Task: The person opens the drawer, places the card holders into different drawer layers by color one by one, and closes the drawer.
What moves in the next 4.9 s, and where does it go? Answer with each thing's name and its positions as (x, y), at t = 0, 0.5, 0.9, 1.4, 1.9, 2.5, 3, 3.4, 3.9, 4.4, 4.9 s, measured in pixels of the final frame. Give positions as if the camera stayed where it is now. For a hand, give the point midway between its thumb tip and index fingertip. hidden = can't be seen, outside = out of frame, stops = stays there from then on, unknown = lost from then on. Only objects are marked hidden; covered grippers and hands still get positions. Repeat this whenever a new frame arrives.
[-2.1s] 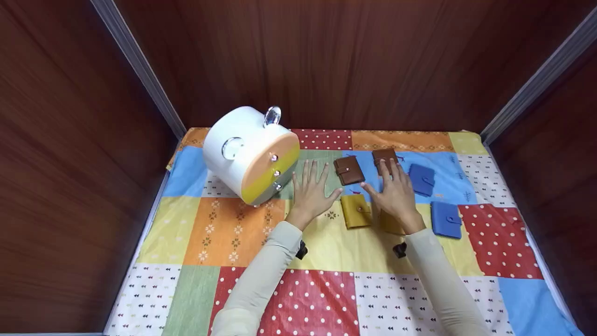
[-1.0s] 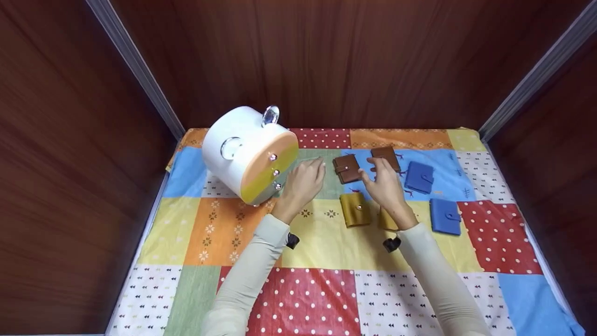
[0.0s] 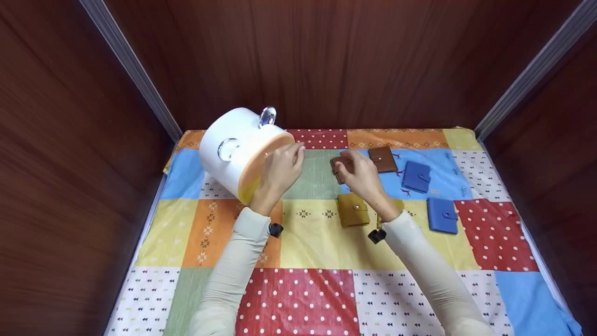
orange drawer: (261, 158) (261, 158) (261, 158) (261, 158) (261, 158) (261, 158) (275, 151) (274, 150) (275, 151) (275, 153) (275, 159)
left hand: (309, 143) (301, 137) (288, 135) (280, 135) (277, 139) unknown
right hand: (343, 156) (329, 155) (320, 155) (305, 153) (291, 153) (280, 153) (276, 157) (274, 157) (275, 158) (277, 159) (283, 162)

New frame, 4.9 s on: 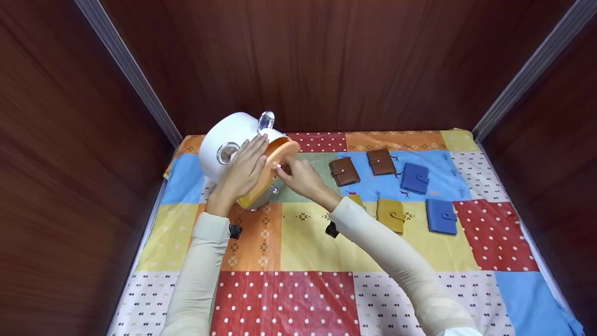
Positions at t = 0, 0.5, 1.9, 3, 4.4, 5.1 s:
orange drawer: (273, 163) (275, 166) (280, 171) stops
right hand: (281, 165) (287, 169) (300, 177) (303, 180) (308, 178) (331, 163)

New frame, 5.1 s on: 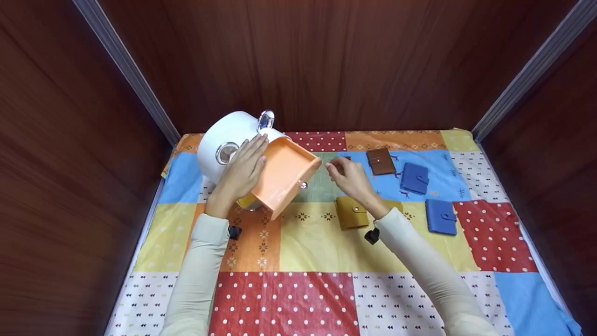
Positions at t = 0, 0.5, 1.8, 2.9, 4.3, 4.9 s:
right hand: (331, 163) (343, 156) (358, 152) (362, 160) (356, 171) (359, 168)

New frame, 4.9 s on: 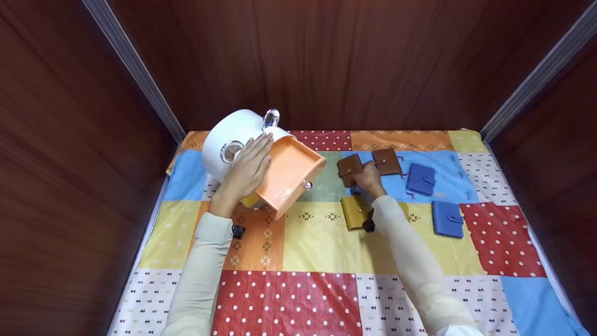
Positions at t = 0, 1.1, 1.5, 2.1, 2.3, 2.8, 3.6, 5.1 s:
brown card holder: (351, 170) (351, 171) (352, 171) (354, 169) (354, 168) (356, 163) (358, 159) (354, 150)
right hand: (364, 168) (364, 169) (363, 169) (367, 165) (367, 164) (368, 160) (371, 155) (367, 145)

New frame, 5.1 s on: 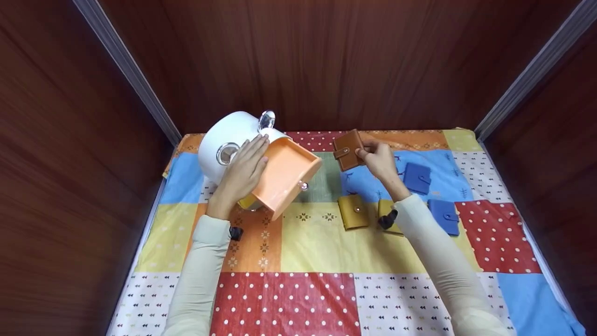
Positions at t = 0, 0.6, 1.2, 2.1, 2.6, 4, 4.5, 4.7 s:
brown card holder: (350, 150) (347, 146) (344, 142) (337, 138) (330, 138) (307, 143) (300, 146) (298, 149)
right hand: (362, 145) (360, 141) (358, 135) (352, 133) (344, 132) (320, 137) (313, 139) (311, 140)

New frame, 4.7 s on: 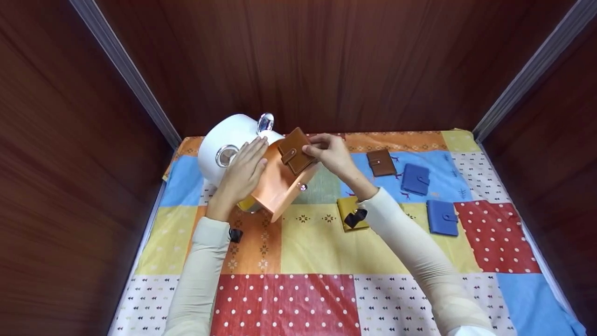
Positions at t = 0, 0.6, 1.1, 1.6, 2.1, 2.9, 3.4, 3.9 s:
brown card holder: (297, 151) (289, 154) (283, 159) (280, 166) (275, 175) stops
right hand: (310, 143) (302, 147) (296, 151) (287, 159) (288, 159) (297, 153) (312, 146) (333, 141)

